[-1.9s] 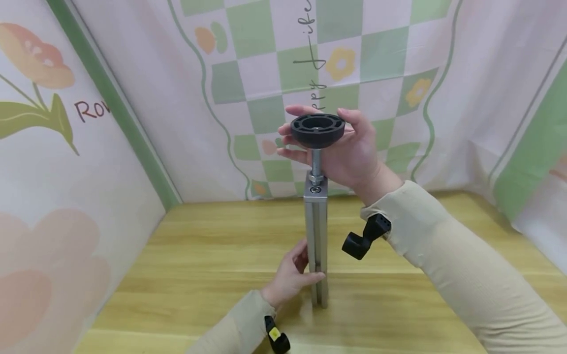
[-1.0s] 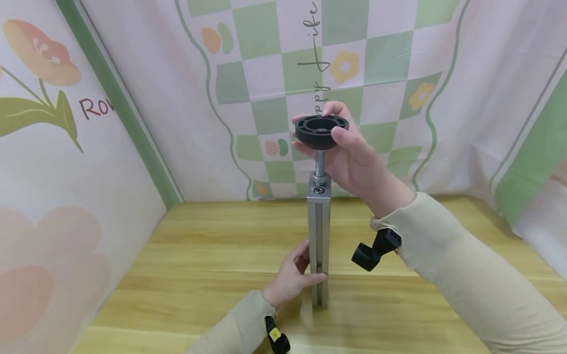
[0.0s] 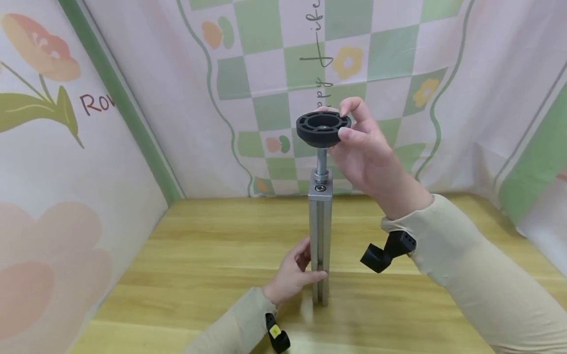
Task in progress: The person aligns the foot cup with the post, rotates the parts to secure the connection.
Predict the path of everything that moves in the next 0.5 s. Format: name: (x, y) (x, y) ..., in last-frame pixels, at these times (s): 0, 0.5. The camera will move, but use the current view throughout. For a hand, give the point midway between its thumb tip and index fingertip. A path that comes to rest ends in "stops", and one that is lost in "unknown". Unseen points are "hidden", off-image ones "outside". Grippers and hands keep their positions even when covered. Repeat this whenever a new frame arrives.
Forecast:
right hand: (350, 124) (339, 120)

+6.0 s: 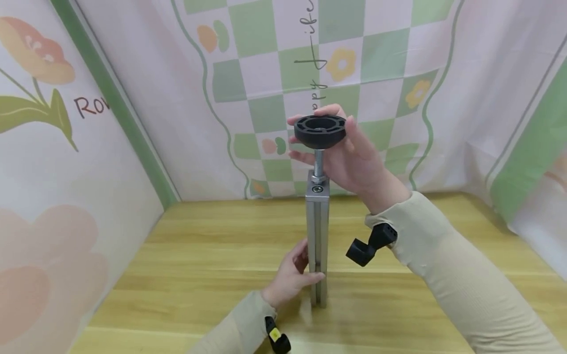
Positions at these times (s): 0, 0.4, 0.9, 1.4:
right hand: (343, 118) (345, 121) (348, 131) (327, 131)

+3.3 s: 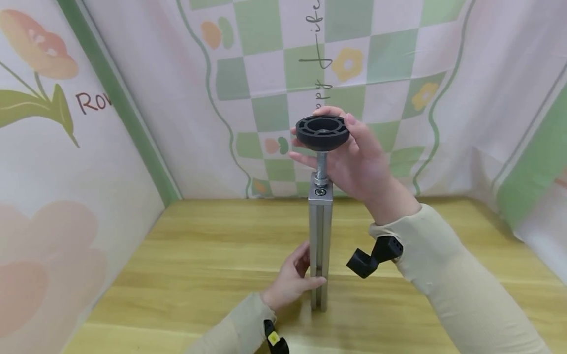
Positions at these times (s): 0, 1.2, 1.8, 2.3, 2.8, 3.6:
right hand: (340, 119) (357, 128) (353, 125) (346, 118) (337, 106) (340, 117)

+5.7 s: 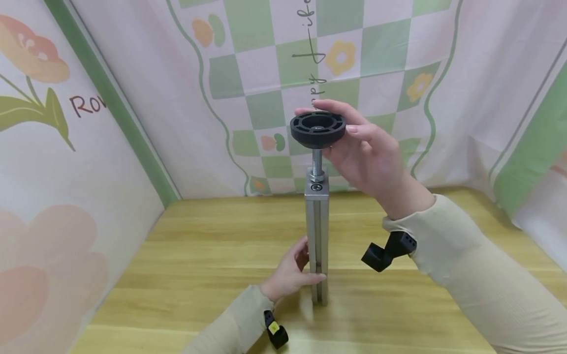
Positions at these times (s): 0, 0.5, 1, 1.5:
right hand: (340, 118) (339, 125) (352, 116) (335, 106)

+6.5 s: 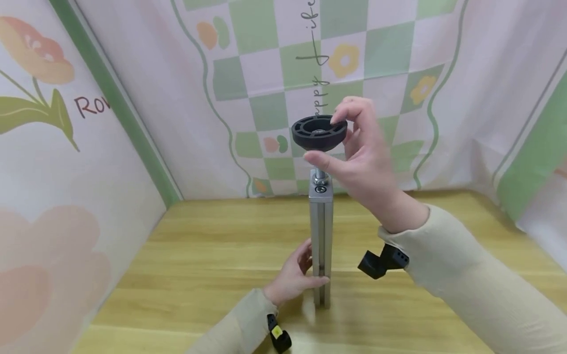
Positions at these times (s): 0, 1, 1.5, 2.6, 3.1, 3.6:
right hand: (329, 140) (326, 114) (327, 120) (342, 123) (352, 121) (357, 134)

